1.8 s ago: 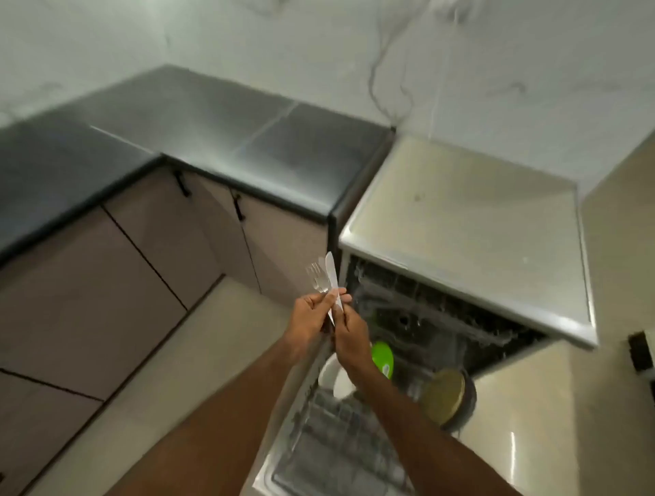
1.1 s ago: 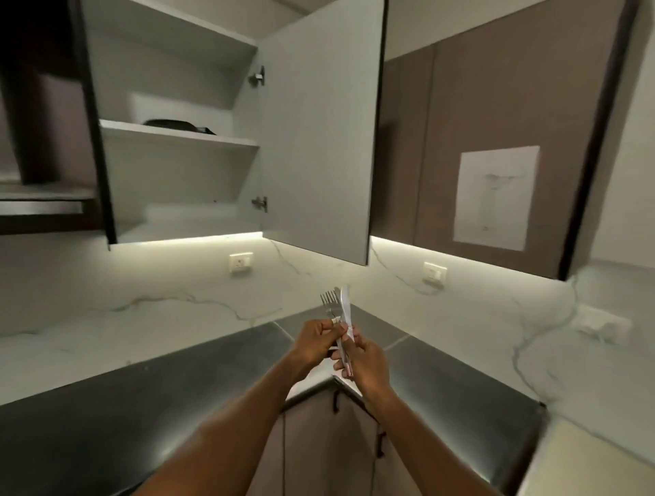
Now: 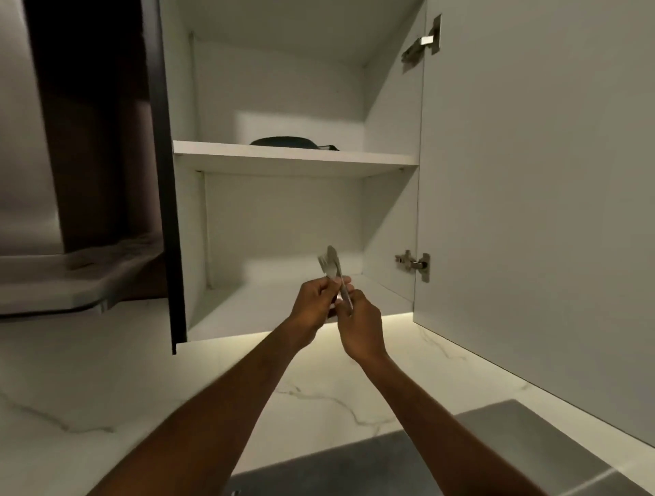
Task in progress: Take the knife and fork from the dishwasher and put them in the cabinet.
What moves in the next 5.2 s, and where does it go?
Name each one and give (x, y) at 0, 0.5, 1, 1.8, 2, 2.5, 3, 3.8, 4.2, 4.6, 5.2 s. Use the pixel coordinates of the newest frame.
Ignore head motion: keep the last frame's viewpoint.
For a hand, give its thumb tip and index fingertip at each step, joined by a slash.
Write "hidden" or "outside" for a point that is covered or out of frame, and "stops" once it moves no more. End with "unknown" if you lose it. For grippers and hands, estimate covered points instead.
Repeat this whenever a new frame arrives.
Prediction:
steel fork: hidden hidden hidden (353, 263) (359, 267) (357, 276) (352, 277) (353, 272) (361, 275) stops
steel fork: (327, 272) (299, 240) (296, 248) (291, 260) (290, 263) (300, 264) (303, 263) (303, 261) (294, 259) (299, 259) (305, 264)
steel table knife with sticker: (337, 276) (313, 246) (318, 251) (296, 276) (300, 280) (307, 285) (312, 287) (314, 286) (312, 282) (315, 274) (309, 270)
steel table knife: (340, 276) (314, 247) (315, 248) (301, 278) (304, 281) (314, 284) (318, 286) (317, 284) (308, 272) (314, 271) (308, 268)
left hand: (338, 278)/(350, 281) (315, 242)/(322, 244) (313, 241)/(315, 243) (290, 266)/(297, 264) (299, 272)/(304, 271) (309, 273)/(315, 275) (314, 273)/(319, 277) (313, 265)/(318, 274) (310, 270)/(311, 271) (313, 268)/(324, 271) (309, 266)/(317, 272)
right hand: (342, 298)/(341, 298) (319, 259)/(318, 270) (326, 271)/(326, 271) (365, 275)/(355, 277) (366, 281)/(364, 284) (369, 284)/(372, 283) (368, 281)/(367, 276) (365, 275)/(363, 271) (311, 270)/(318, 274) (323, 288)/(326, 286) (317, 283)/(314, 276)

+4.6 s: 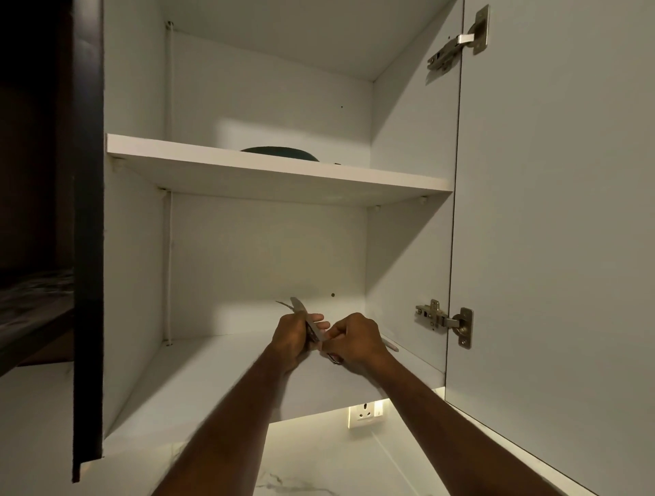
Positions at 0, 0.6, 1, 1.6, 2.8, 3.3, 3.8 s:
steel fork: (292, 309) (300, 317) (333, 292) (353, 333) (369, 347) stops
steel table knife with sticker: (311, 327) (304, 322) (295, 342) (297, 340) (299, 334) (339, 338) (334, 344)
steel table knife: (309, 322) (301, 318) (296, 335) (298, 334) (306, 335) (284, 345) (284, 347)
left hand: (308, 319)/(322, 322) (303, 315)/(314, 326) (288, 304)/(300, 319) (294, 311)/(304, 322) (311, 304)/(311, 324) (287, 314)/(295, 333) (286, 318)/(293, 339)
right hand: (323, 349)/(327, 346) (314, 341)/(309, 330) (348, 311)/(336, 301) (363, 334)/(367, 330) (308, 339)/(308, 340) (348, 340)/(348, 338) (345, 335)/(346, 335)

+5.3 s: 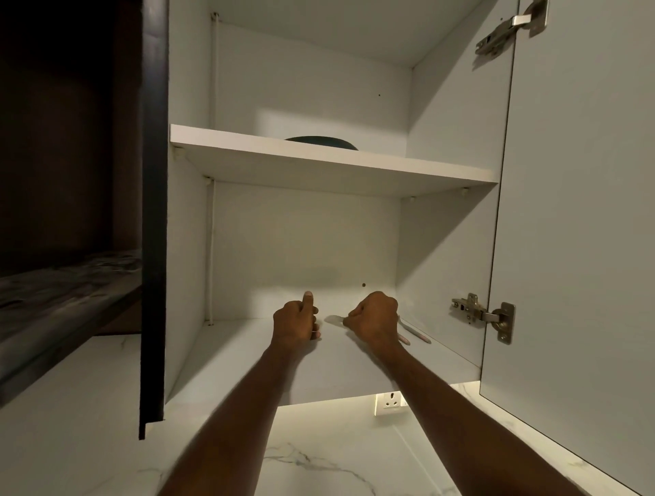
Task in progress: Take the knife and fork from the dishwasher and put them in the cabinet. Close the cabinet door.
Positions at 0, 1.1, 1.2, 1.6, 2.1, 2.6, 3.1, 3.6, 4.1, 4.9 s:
steel table knife with sticker: (345, 323) (368, 330) (367, 328) (369, 330) (369, 329) (370, 329) (369, 329) (363, 330) stops
steel table knife: (311, 315) (350, 336) (351, 336) (350, 333) (351, 334) (348, 333) (351, 335) (346, 342) stops
left hand: (306, 292)/(318, 314) (362, 338)/(334, 332) (365, 340)/(336, 339) (361, 333)/(337, 328) (360, 333)/(342, 335) (340, 321)/(322, 314) (366, 339)/(346, 341) (344, 321)/(336, 291) (335, 321)/(307, 252) outside
right hand: (344, 318)/(353, 321) (378, 328)/(375, 324) (375, 327)/(372, 329) (376, 324)/(376, 328) (375, 334)/(384, 326) (378, 324)/(384, 323) (377, 328)/(375, 331) (373, 308)/(378, 281) (370, 299)/(393, 248) outside

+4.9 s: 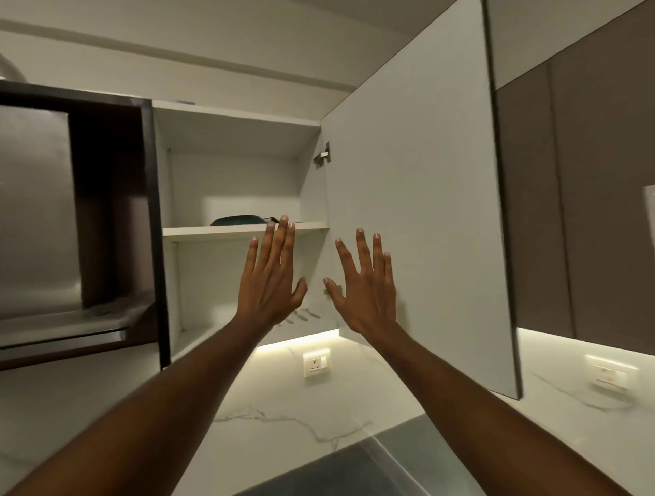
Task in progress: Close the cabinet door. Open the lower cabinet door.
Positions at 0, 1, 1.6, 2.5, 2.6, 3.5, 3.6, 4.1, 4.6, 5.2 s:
large brown cabinet door with white inside: (411, 210) (392, 209) (352, 217) (268, 231) (266, 232) (258, 237) (257, 235) (250, 235) stops
left hand: (306, 276)/(285, 227) (498, 231)/(503, 191) (373, 253)/(357, 195) (185, 257)/(173, 217) (187, 260)/(167, 219) (204, 279)/(170, 255) (204, 279)/(172, 255) (201, 284)/(174, 259) (246, 380)/(228, 339) outside/(298, 458)
right hand: (324, 278)/(344, 238) (484, 260)/(514, 240) (358, 272)/(385, 231) (189, 299)/(223, 249) (189, 300)/(229, 251) (197, 297)/(210, 262) (198, 298)/(211, 263) (201, 295)/(210, 264) (267, 369)/(280, 337) outside/(367, 460)

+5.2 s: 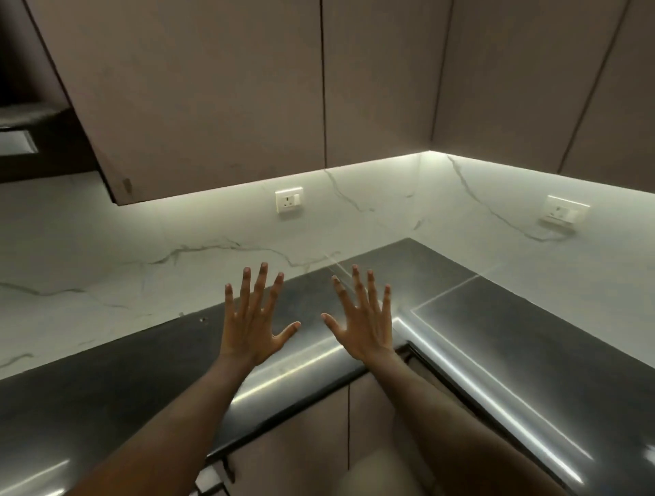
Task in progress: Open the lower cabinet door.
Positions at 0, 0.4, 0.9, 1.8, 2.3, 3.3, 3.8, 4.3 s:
left hand: (300, 325)/(277, 275) (344, 379)/(326, 316) outside/(320, 467) outside outside outside/(403, 449) (425, 428)/(439, 394) (428, 420)/(440, 395)
right hand: (326, 315)/(341, 276) (376, 391)/(404, 347) outside outside outside outside (468, 440)/(500, 455) (461, 413)/(475, 419)

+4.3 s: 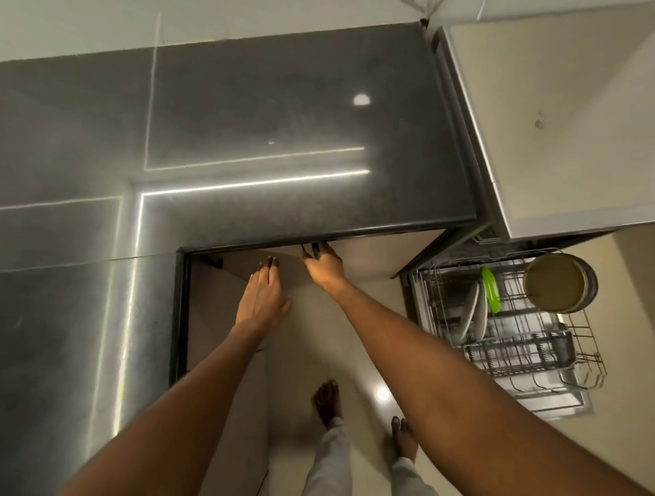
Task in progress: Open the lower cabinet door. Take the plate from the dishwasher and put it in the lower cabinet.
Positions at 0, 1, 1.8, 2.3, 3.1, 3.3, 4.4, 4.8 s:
brown cabinet door with black handle: (374, 256) (393, 281) (447, 288) (446, 295) stops
left hand: (287, 295)/(271, 259) (362, 321)/(368, 340) (506, 391)/(510, 361) (491, 382)/(485, 343) outside/(536, 459) outside outside/(631, 318) (523, 331)/(499, 308)
right hand: (304, 255)/(314, 241) (385, 327)/(395, 315) (517, 343)/(517, 317) (522, 349)/(528, 318) (612, 495)/(644, 430) outside outside (603, 305)/(614, 285)

